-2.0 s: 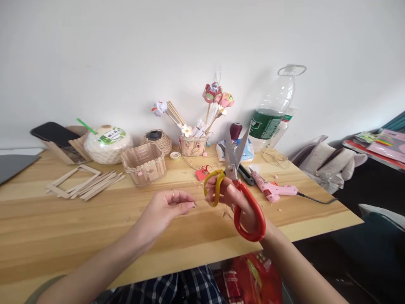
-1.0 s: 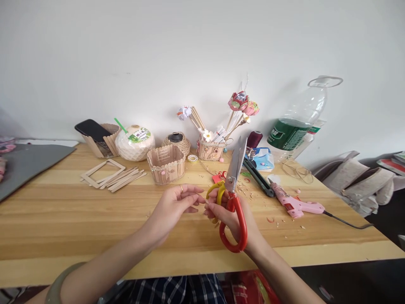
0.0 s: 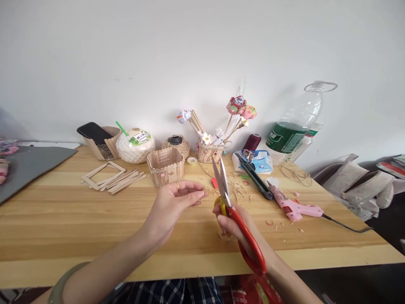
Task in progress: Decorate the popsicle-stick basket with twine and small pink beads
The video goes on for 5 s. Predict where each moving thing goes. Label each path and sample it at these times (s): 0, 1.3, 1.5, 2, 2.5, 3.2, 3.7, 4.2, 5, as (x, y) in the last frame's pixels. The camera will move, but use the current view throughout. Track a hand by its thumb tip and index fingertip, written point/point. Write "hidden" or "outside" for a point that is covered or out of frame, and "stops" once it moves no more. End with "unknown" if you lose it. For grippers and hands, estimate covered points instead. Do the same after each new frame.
red and yellow scissors: (229, 209) (222, 216) (222, 216) (223, 219) (222, 221) (222, 221) (221, 221) (219, 219) (219, 219)
small wooden stick piece: (206, 192) (209, 193) (209, 193) (204, 195) (203, 192) (205, 195) (207, 194) (204, 196) (200, 197)
left hand: (206, 193)/(203, 189) (210, 192)/(207, 192) (210, 193)/(207, 192) (204, 195)/(204, 194) (204, 192)/(201, 191) (207, 193)/(204, 194) (208, 194)/(204, 193) (204, 194)/(200, 197) (201, 195)/(198, 195)
right hand: (216, 215)/(218, 218) (209, 226)/(213, 222) (210, 227)/(216, 225) (207, 232)/(223, 228) (211, 232)/(218, 233) (214, 233)/(211, 228) (210, 232)/(209, 223) (207, 231)/(208, 225) (203, 230)/(217, 232)

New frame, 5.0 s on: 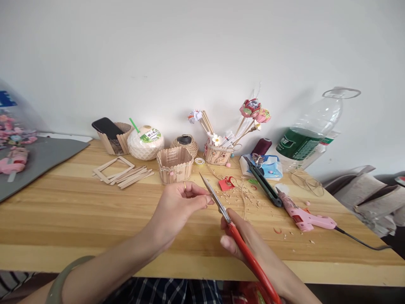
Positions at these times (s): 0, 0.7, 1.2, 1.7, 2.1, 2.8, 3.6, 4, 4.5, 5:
red and yellow scissors: (230, 223) (245, 209) (249, 215) (252, 221) (256, 225) (229, 245) (224, 243) (226, 243) stops
small wooden stick piece: (212, 199) (215, 213) (218, 212) (219, 215) (219, 215) (214, 207) (211, 209) (211, 208) (210, 207) (207, 206)
left hand: (213, 197)/(210, 197) (215, 210)/(216, 211) (212, 198)/(213, 201) (220, 212)/(215, 212) (216, 209)/(213, 209) (213, 204)/(209, 208) (209, 205)/(206, 210) (208, 205)/(205, 209) (206, 204)/(204, 206) (206, 204)/(203, 206)
right hand: (215, 233)/(227, 236) (215, 212)/(221, 210) (217, 212)/(228, 212) (219, 211)/(227, 215) (222, 211)/(229, 217) (217, 260)/(205, 243) (212, 262)/(202, 240) (213, 266)/(208, 244) (218, 260)/(211, 242) (211, 256)/(217, 250)

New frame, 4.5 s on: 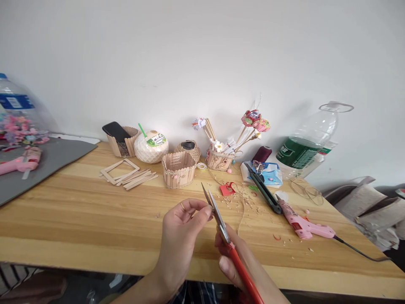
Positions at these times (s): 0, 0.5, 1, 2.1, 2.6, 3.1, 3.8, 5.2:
red and yellow scissors: (229, 244) (228, 242) (229, 242) (227, 242) (225, 241) (226, 241) (245, 230) (243, 222)
small wooden stick piece: (213, 209) (211, 208) (209, 206) (209, 206) (208, 206) (209, 206) (211, 211) (217, 222)
left hand: (210, 206)/(207, 208) (209, 205)/(207, 207) (207, 202)/(204, 204) (207, 204)/(204, 206) (207, 202)/(205, 206) (206, 202)/(205, 206) (212, 209)/(207, 209) (220, 223)/(219, 226)
right hand: (220, 258)/(213, 244) (214, 254)/(219, 251) (221, 254)/(215, 253) (215, 253)/(217, 249) (214, 253)/(216, 249) (214, 252)/(221, 251) (220, 233)/(228, 238) (214, 220)/(223, 218)

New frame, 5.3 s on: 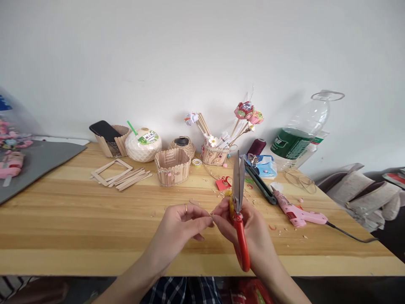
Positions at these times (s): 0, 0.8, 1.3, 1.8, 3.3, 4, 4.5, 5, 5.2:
red and yellow scissors: (237, 215) (242, 211) (240, 213) (226, 242) (226, 240) (234, 206) (233, 200) (235, 202) (235, 202)
small wooden stick piece: (211, 217) (212, 220) (213, 223) (206, 208) (205, 207) (187, 202) (164, 197) (169, 198) (171, 197)
left hand: (213, 217)/(214, 221) (211, 219)/(213, 225) (212, 223)/(213, 229) (205, 205)/(204, 211) (205, 204)/(205, 210) (188, 204)/(186, 204) (164, 199)/(164, 202) (169, 197)/(167, 201) (161, 194)/(165, 197)
right hand: (208, 215)/(217, 212) (212, 215)/(222, 214) (210, 216)/(222, 216) (213, 259)/(214, 249) (207, 252)/(227, 255) (235, 212)/(238, 211) (218, 192)/(218, 191) (173, 197)/(169, 199) (176, 197)/(172, 199)

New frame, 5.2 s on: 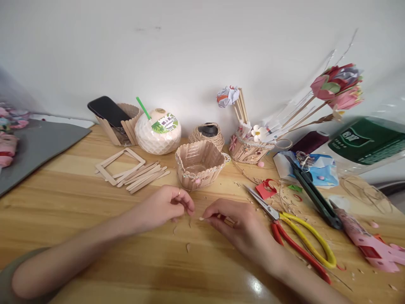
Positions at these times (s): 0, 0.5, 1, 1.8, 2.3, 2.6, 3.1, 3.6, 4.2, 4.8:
small wooden stick piece: (202, 219) (196, 225) hidden hidden hidden hidden hidden hidden (194, 216) (194, 216)
left hand: (185, 210)/(191, 215) (189, 212)/(187, 216) (180, 206)/(182, 212) (178, 200)/(184, 209) (185, 210)/(190, 216) (188, 216)/(188, 221) (189, 217)/(188, 225) (188, 216)/(189, 224) (175, 192)/(176, 204) (162, 173)/(170, 168)
right hand: (208, 219)/(202, 222) (206, 221)/(196, 226) (200, 223)/(199, 230) (205, 211)/(206, 218) (205, 217)/(198, 218) (205, 213)/(203, 220) (197, 218)/(196, 226) (199, 218)/(194, 224) (236, 193)/(235, 206) (266, 182)/(260, 173)

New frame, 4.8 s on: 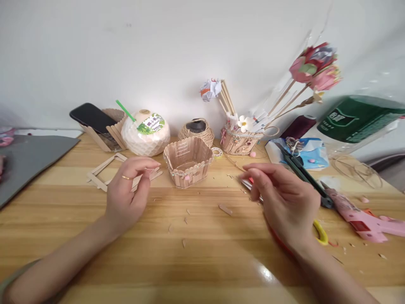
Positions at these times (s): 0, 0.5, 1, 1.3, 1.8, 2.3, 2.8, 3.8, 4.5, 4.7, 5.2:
popsicle-stick basket with twine trim: (189, 163) (191, 163) (222, 189) (233, 196) (240, 191) (251, 200) (289, 210) (303, 214) (289, 200) (249, 173) (224, 167)
pink hot glue gun: (361, 222) (361, 222) (361, 222) (355, 219) (393, 215) outside outside (404, 263) outside outside (377, 228)
left hand: (150, 174)/(157, 168) (189, 176)/(197, 169) (212, 194)/(217, 172) (225, 200)/(229, 177) (242, 193)/(231, 172) (248, 212)/(242, 178) (284, 221)/(281, 186) (297, 220)/(297, 186) (287, 204)/(274, 175) (252, 173)/(236, 152) (233, 168)/(214, 149)
right hand: (250, 171)/(243, 163) (305, 198)/(291, 193) outside/(383, 195) outside/(361, 205) outside/(385, 214) outside/(401, 206) unknown

